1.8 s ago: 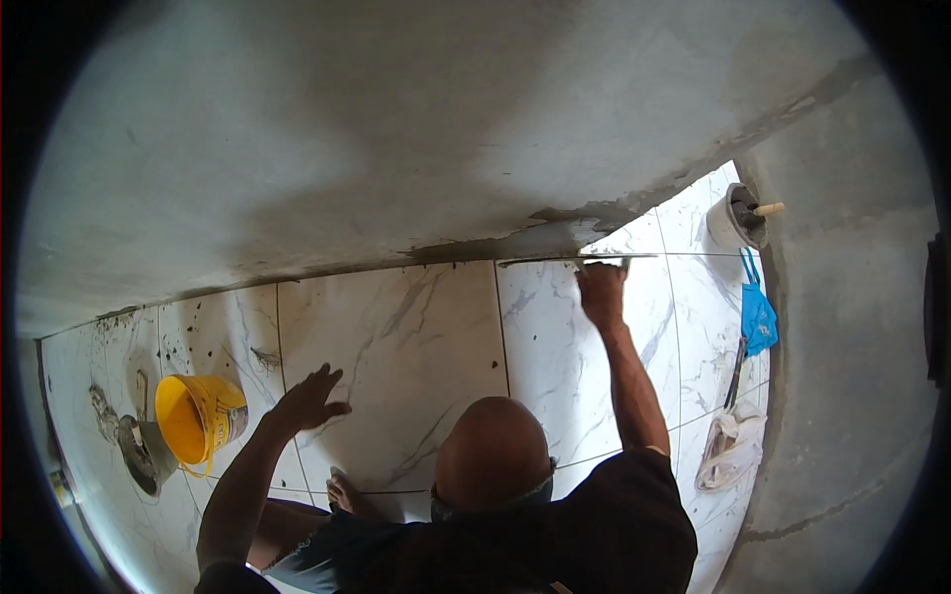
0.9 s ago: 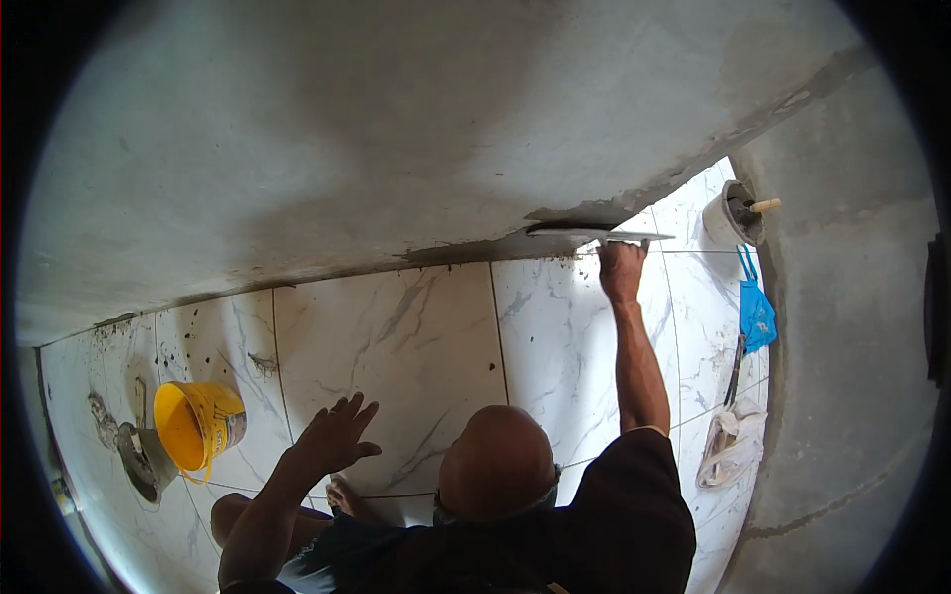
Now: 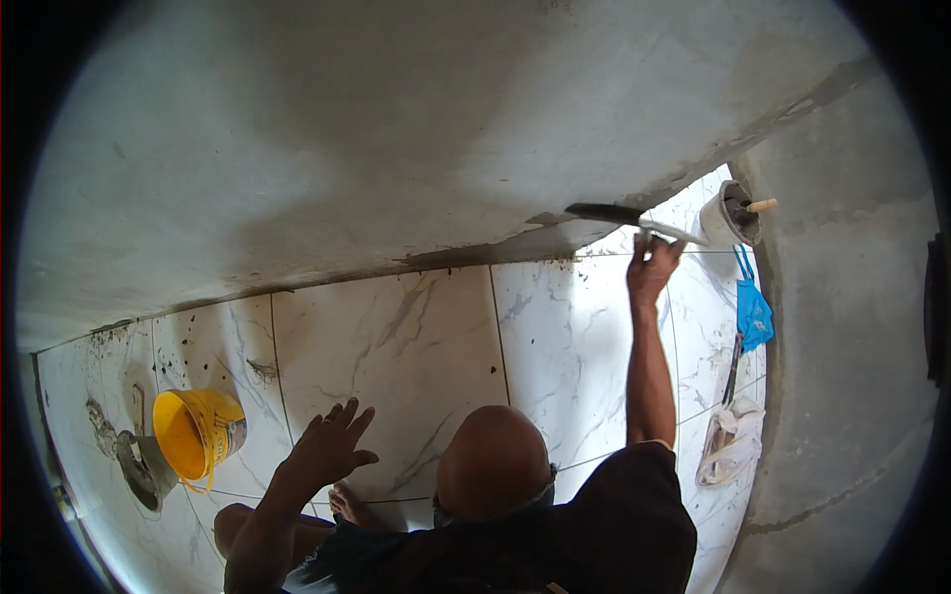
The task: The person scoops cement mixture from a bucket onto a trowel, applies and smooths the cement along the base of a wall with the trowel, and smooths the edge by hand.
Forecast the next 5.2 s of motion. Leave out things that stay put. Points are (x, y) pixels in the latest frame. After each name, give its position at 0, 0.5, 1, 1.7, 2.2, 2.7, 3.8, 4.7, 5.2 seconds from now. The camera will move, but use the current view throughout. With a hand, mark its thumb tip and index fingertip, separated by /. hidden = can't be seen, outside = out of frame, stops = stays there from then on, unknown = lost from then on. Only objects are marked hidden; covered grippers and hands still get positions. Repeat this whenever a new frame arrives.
long flat plastering trowel: (642, 224) (620, 253) (640, 239) (564, 260) (610, 236) (594, 255) (654, 224) (553, 244) (488, 256)
left hand: (377, 461)/(367, 411) (375, 460)/(366, 408) (380, 457)/(371, 408) (374, 462)/(364, 414) (376, 472)/(366, 421) (375, 476)/(366, 422) (377, 476)/(370, 421) (380, 481)/(371, 428) (381, 483)/(374, 430)
right hand: (640, 238)/(649, 234) (618, 264)/(609, 265) (643, 246)/(637, 245) (556, 278)/(559, 260) (604, 256)/(608, 247) (595, 269)/(598, 252) (646, 245)/(657, 224) (549, 264)/(556, 246) (491, 281)/(491, 267)

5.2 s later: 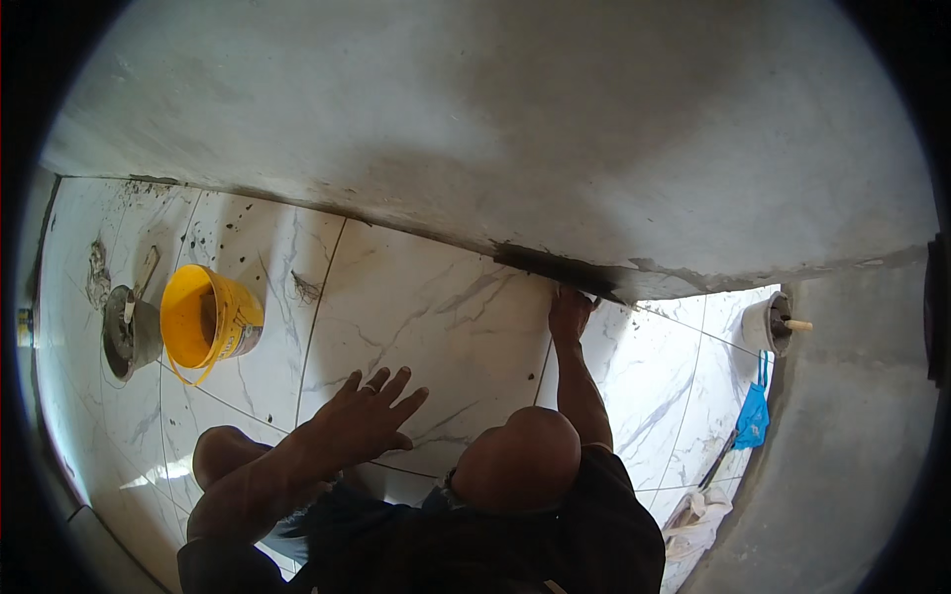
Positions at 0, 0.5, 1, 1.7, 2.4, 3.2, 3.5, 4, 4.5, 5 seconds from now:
long flat plastering trowel: (565, 273) (579, 277) (550, 265) (561, 260) (334, 276) (392, 267) (569, 307) (622, 300) (611, 283) (302, 254)
left hand: (408, 446)/(423, 392) (414, 448)/(431, 393) (408, 453)/(426, 398) (412, 450)/(428, 394) (343, 288)/(356, 284) (406, 304)/(400, 293) (463, 404)/(466, 372) (471, 399)/(478, 366) (457, 408)/(450, 371) (298, 278)/(333, 271)
right hand: (558, 296)/(564, 283) (575, 292)/(586, 288) (546, 282)/(553, 261) (550, 279)/(564, 266) (353, 304)/(359, 278) (410, 313)/(412, 285) (566, 327)/(563, 309) (609, 314)/(614, 306) (601, 309)/(613, 310) (340, 288)/(335, 284)

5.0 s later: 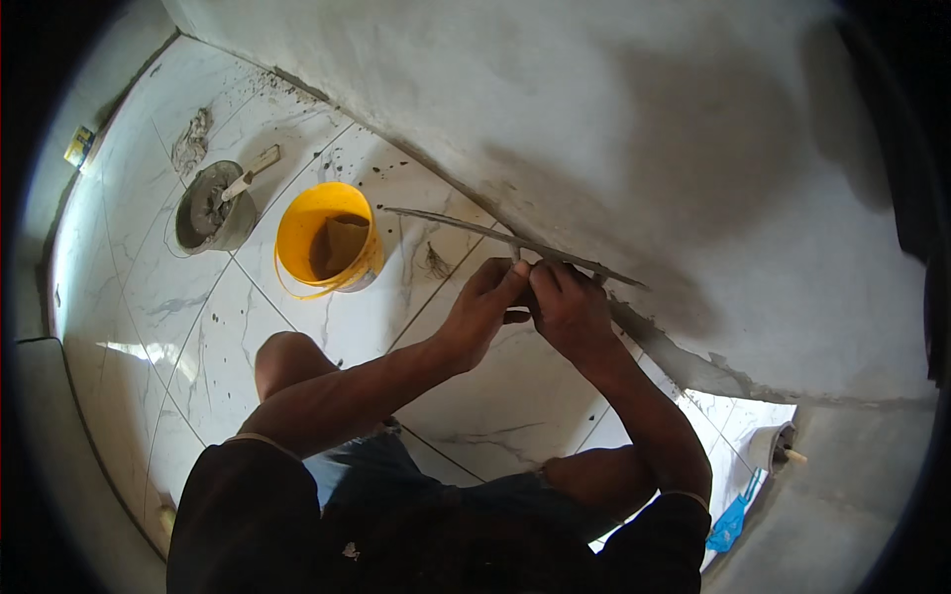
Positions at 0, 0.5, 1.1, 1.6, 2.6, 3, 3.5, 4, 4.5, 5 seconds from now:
long flat plastering trowel: (517, 245) (401, 143) (335, 132) (348, 160) (579, 323) (576, 307) (603, 312) (607, 309) (614, 311) (494, 170)
left hand: (515, 263)/(528, 270) (390, 148)/(413, 163) (315, 132)/(337, 133) (324, 145)/(347, 138) (589, 320)/(590, 320) (591, 313)/(587, 302) (613, 317)/(610, 296) (615, 312)/(609, 291) (614, 308)/(612, 299) (487, 168)/(496, 161)
right hand: (535, 287)/(538, 283) (434, 323)/(437, 296) (417, 369)/(419, 344) (337, 392)/(325, 366) (552, 401)/(556, 344) (584, 400)/(587, 348) (572, 398)/(573, 344) (565, 401)/(562, 344) (537, 390)/(538, 340) (436, 414)/(418, 368)

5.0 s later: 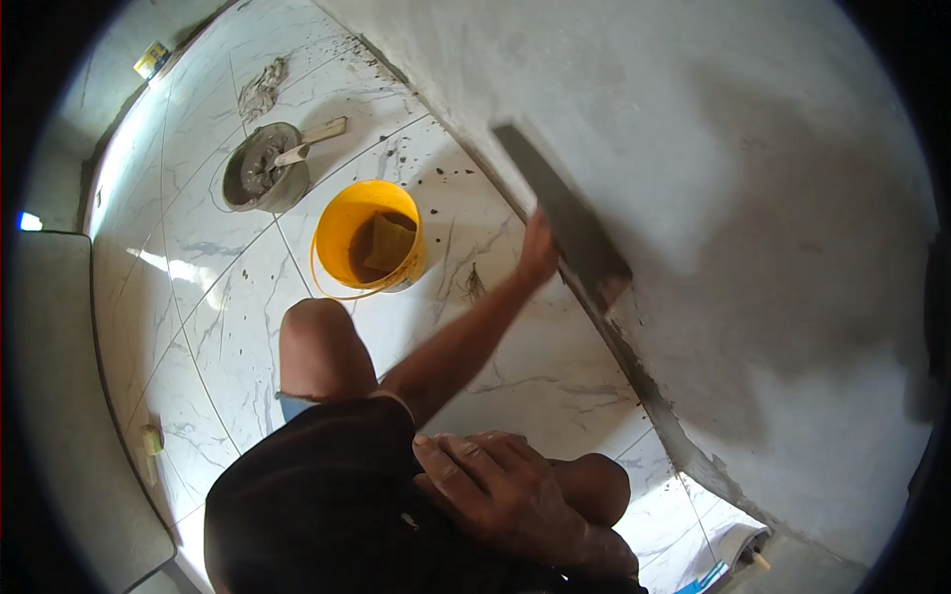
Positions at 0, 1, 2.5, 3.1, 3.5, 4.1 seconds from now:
long flat plastering trowel: (566, 217) (314, 93) (344, 87) (280, 109) (189, 249) (259, 241)
yellow plastic bucket: (370, 236) (370, 236) (442, 275) stops
left hand: (560, 215)/(570, 206) (237, 40)/(263, 33) (293, 32)/(323, 25) (260, 124)/(280, 119) (215, 227)/(234, 220) (216, 249)/(234, 243)
right hand: (435, 479)/(429, 437) (413, 321)/(429, 297) (508, 310)/(516, 303) (542, 253)/(544, 234) (526, 227)/(538, 229) (539, 251)/(535, 248)

